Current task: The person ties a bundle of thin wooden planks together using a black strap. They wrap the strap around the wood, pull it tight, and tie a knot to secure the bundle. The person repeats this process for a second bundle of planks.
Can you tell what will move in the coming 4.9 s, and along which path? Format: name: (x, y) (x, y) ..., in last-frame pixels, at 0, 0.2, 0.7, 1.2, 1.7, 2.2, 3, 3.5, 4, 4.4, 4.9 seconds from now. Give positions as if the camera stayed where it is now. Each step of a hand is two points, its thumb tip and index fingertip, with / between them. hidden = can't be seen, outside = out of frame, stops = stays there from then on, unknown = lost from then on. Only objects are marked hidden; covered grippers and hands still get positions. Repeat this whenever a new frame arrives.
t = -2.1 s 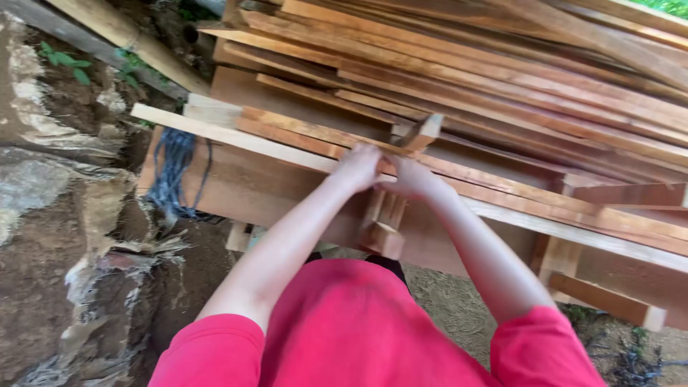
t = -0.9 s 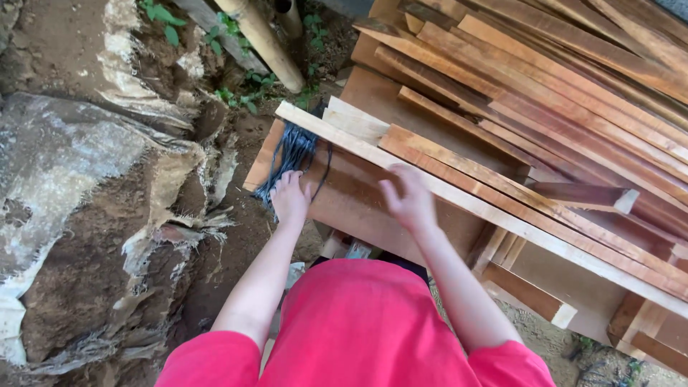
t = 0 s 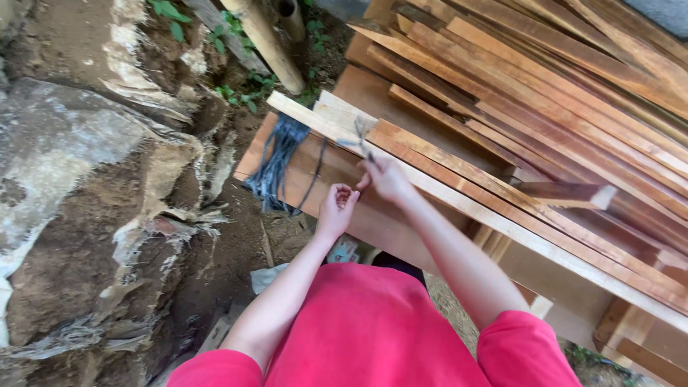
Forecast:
black strap: (362, 151) (457, 200) (468, 203) (461, 208) (473, 208) (467, 208) (454, 207) (454, 214) (484, 164) (496, 165) (477, 171)
left hand: (357, 196)/(350, 192) (383, 204)/(380, 203) (407, 204)/(426, 202) (416, 207)/(430, 200) (417, 206)/(432, 201) (420, 212)/(427, 206) (432, 221)/(438, 218) (433, 219)/(427, 212) (438, 222)/(440, 223) (467, 220)/(466, 224) (477, 182)/(478, 186)
right hand: (365, 165)/(360, 179) (434, 135)/(436, 138) (449, 161)/(446, 161) (454, 173)/(452, 175) (460, 171)/(459, 173) (467, 174)/(468, 177) (471, 197)/(469, 188) (486, 207)/(478, 190) (486, 175)/(476, 179) (485, 175)/(482, 185) (479, 179)/(482, 176)

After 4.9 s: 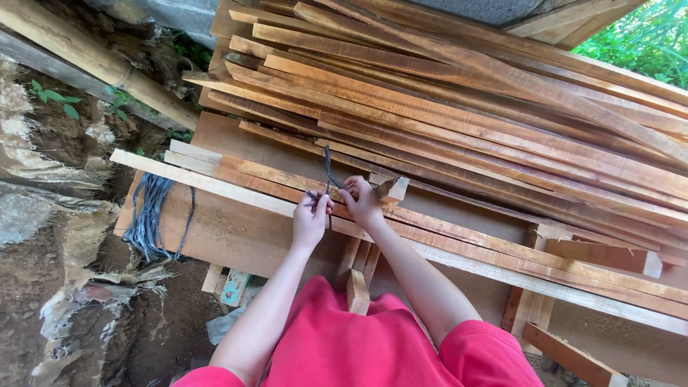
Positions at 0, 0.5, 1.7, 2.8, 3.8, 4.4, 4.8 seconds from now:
black strap: (329, 185) (327, 188) (333, 190) (337, 186) stops
left hand: (325, 196)/(327, 199) (339, 184)/(337, 186) (333, 187)/(334, 192) (336, 197)/(337, 199) (335, 169)/(339, 166) (341, 172)/(343, 177) (346, 185)/(344, 186)
right hand: (339, 191)/(342, 187) (335, 203)/(339, 203) (343, 188)/(341, 192) (345, 186)/(343, 184) (343, 183)/(346, 196) (344, 180)/(341, 192) (344, 174)/(341, 182)

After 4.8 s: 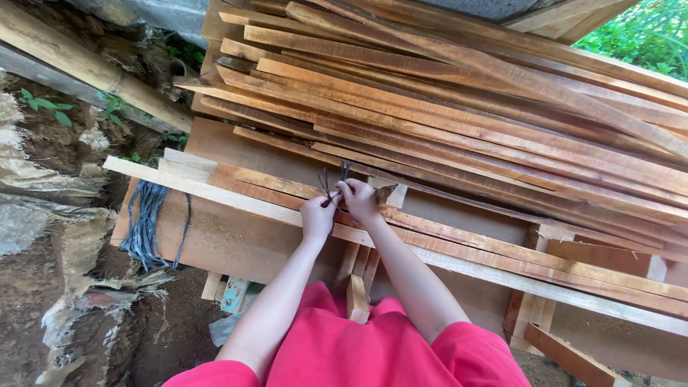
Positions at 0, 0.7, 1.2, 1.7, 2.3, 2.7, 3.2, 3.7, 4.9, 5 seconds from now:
black strap: (334, 195) (332, 203) (332, 205) (337, 200) (341, 185) (346, 201) (334, 213) (332, 182) (345, 187) (345, 185)
left hand: (342, 196)/(340, 197) (336, 200)/(334, 198) (337, 198)/(334, 195) (336, 201)/(340, 202) (345, 186)/(342, 209) (351, 207)/(350, 227) (328, 221)/(323, 203) (338, 186)/(337, 198) (348, 199)/(343, 209) (348, 199)/(343, 209)
right hand: (340, 184)/(338, 192) (343, 200)/(340, 201) (340, 207)/(339, 202) (346, 180)/(344, 187) (342, 186)/(344, 193) (348, 184)/(348, 191) (344, 183)/(349, 188) (342, 192)/(339, 198) (341, 179)/(340, 190) (344, 178)/(342, 187)

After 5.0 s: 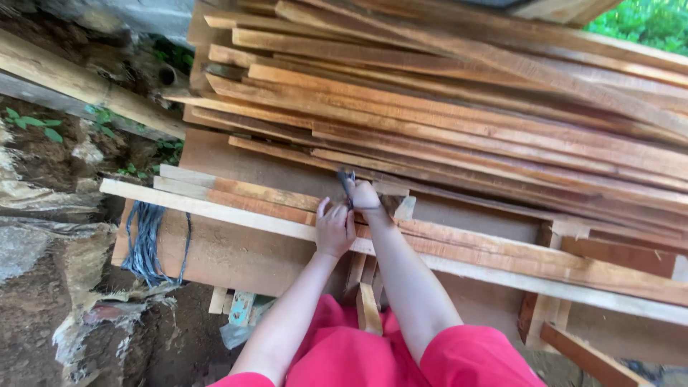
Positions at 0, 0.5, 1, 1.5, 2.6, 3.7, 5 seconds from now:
black strap: (348, 191) (349, 201) (343, 198) (339, 200) (344, 198) (342, 203) (338, 214)
left hand: (352, 210)/(348, 220) (354, 211)/(349, 223) (353, 213)/(350, 221) (340, 203)/(347, 205) (336, 198)/(339, 196) (341, 197)/(341, 195) (344, 199)/(343, 197)
right hand: (346, 181)/(345, 190) (353, 179)/(351, 191) (355, 199)/(348, 204) (349, 191)/(348, 191) (348, 191)/(346, 197) (349, 191)/(351, 190) (349, 199)/(346, 199)

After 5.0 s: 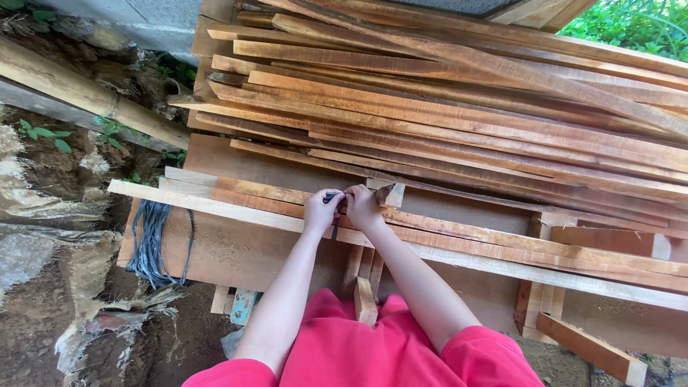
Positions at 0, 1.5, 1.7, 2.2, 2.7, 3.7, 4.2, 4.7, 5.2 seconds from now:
left hand: (343, 196)/(342, 194) (341, 197)/(341, 193) (338, 196)/(339, 193) (339, 193)/(338, 195) (341, 184)/(339, 185) (349, 191)/(347, 193) (345, 183)/(341, 185) stops
right hand: (347, 196)/(345, 196) (341, 203)/(342, 191) (347, 200)/(344, 193) (345, 205)/(348, 205) (344, 215)/(348, 214) (344, 209)/(350, 208) (356, 202)/(350, 202) (351, 203)/(344, 206) (348, 216)/(344, 210)

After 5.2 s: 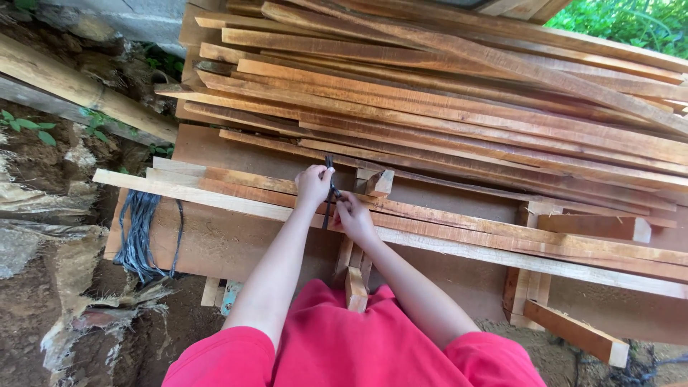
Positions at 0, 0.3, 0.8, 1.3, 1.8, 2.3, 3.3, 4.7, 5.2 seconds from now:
black strap: hidden hidden hidden hidden hidden hidden hidden (341, 238) (476, 253)
left hand: (334, 169)/(329, 171) (343, 218)/(331, 185) (345, 244)/(332, 198) (334, 252)/(328, 219) (329, 246)/(325, 217) (329, 253)/(322, 223) (107, 244)/(98, 239) (292, 231)/(295, 226) (434, 242)/(428, 224)
right hand: (339, 205)/(335, 198) (359, 228)/(359, 217) (385, 255)/(405, 213) (388, 263)/(410, 225) (390, 265)/(407, 229) (387, 258)/(401, 225) (157, 250)/(162, 243) (322, 200)/(322, 210) (474, 246)/(466, 245)

